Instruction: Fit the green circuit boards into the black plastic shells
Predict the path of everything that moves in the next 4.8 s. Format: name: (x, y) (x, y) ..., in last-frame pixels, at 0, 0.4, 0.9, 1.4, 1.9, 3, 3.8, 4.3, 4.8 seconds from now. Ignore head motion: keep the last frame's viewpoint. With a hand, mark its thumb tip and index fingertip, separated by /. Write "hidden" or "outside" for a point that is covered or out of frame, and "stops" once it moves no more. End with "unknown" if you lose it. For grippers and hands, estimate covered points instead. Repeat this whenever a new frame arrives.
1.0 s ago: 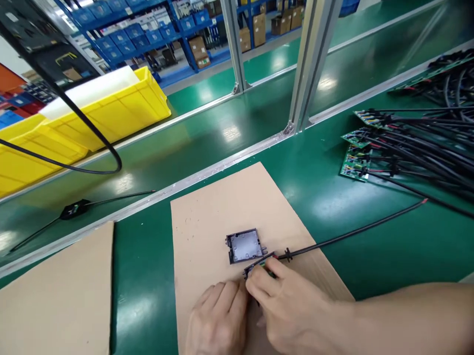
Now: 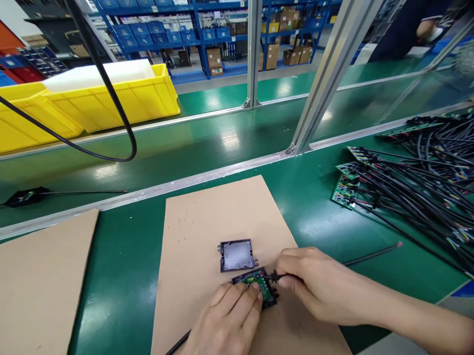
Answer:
green circuit board with black cables: (257, 288) (249, 287) (251, 286) (241, 282) (238, 279) (242, 298) (223, 293) (226, 302) (223, 347)
black plastic shell: (257, 290) (249, 290) (251, 288) (242, 283) (238, 281) (244, 300) (222, 296) (227, 304) (224, 349)
left hand: (255, 314)/(263, 298) (248, 310)/(258, 307) (244, 313)/(258, 288) (246, 311)/(252, 299) (248, 313)/(252, 302) (248, 323)/(264, 294) (240, 315)/(248, 317) (239, 322)/(259, 286) (229, 320)/(248, 284)
right hand: (288, 280)/(291, 292) (280, 281)/(280, 295) (277, 284)/(269, 285) (277, 283)/(268, 282) (264, 291)/(256, 279) (279, 279)/(266, 289) (265, 290)/(252, 276) (280, 291)/(265, 281) (279, 287)/(262, 282)

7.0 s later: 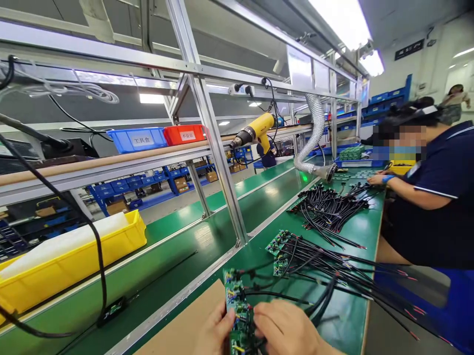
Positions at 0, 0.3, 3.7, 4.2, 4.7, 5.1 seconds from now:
green circuit board with black cables: (236, 291) (235, 276) outside outside outside outside
green circuit board with black cables: (241, 319) (236, 280) hidden hidden outside outside
green circuit boards with black cables: (241, 338) (231, 287) hidden outside outside outside
left hand: (230, 300)/(245, 292) (224, 289)/(229, 272) unknown
right hand: (262, 319)/(256, 325) (295, 342)/(282, 333) outside outside outside outside

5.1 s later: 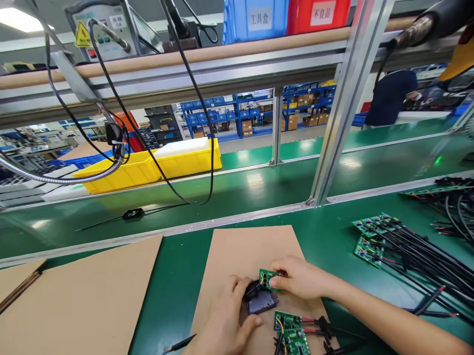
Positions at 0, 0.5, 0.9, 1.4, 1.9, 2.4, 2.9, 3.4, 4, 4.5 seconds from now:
black plastic shell: (261, 300) (261, 297) (257, 300) (259, 302) (255, 303) (255, 300) (255, 301) (248, 307) (261, 296) (264, 296)
green circuit board with black cables: (270, 280) (254, 287) (255, 298) (258, 299) (254, 303) (255, 301) (255, 303) (248, 306) (261, 294) (262, 292)
left hand: (255, 321)/(253, 281) (249, 283)/(249, 283) (256, 317)/(248, 287) (252, 317)/(250, 287) (247, 316)/(249, 285) (237, 297)/(244, 303) (230, 306)/(241, 309) (238, 302)/(242, 310) (259, 321)/(266, 302) (253, 313)/(265, 305)
right hand: (272, 283)/(280, 289) (266, 276)/(256, 269) (263, 292)/(259, 292) (264, 292)/(259, 294) (260, 299)/(259, 297) (260, 299)/(260, 297) (256, 302)/(257, 295) (241, 288)/(239, 286) (269, 313)/(262, 290) (282, 285)/(277, 278)

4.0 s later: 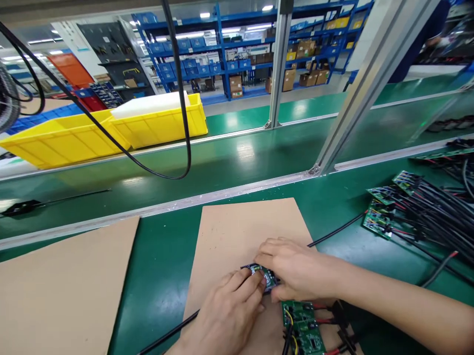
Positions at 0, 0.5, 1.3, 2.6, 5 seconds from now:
black plastic shell: (261, 278) (264, 277) (267, 275) (130, 183) (130, 183)
green circuit board with black cables: (261, 276) (263, 275) (266, 273) (130, 183) (130, 183)
left hand: (261, 308)/(269, 286) (254, 300)/(267, 288) (250, 308)/(269, 274) (189, 188)/(185, 172) unknown
right hand: (272, 299)/(263, 273) (288, 269)/(281, 261) (283, 275)/(281, 278) (284, 157)/(277, 149) unknown

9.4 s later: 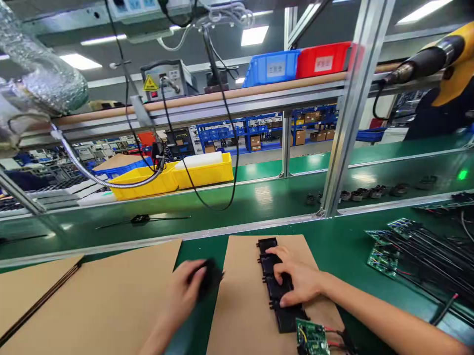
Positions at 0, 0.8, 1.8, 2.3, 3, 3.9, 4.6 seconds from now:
green circuit board with black cables: (312, 336) (312, 336) (290, 340) (278, 312) (285, 341) outside (275, 345)
black plastic shell: (289, 316) (289, 316) (289, 316) (289, 316) (283, 329) (278, 333) (275, 329)
black plastic shell: (209, 278) (253, 227) (260, 233) stops
left hand: (202, 270)/(202, 268) (253, 224)/(252, 222) outside/(285, 340) (282, 296)/(279, 306) (272, 330)/(272, 305) (270, 335)/(270, 303) (277, 334)/(272, 302)
right hand: (286, 312)/(282, 285) (278, 292)/(271, 270) (308, 337)/(325, 343) (294, 289)/(294, 288) (287, 316)/(284, 311) (284, 314)/(282, 313) (280, 320)/(283, 313)

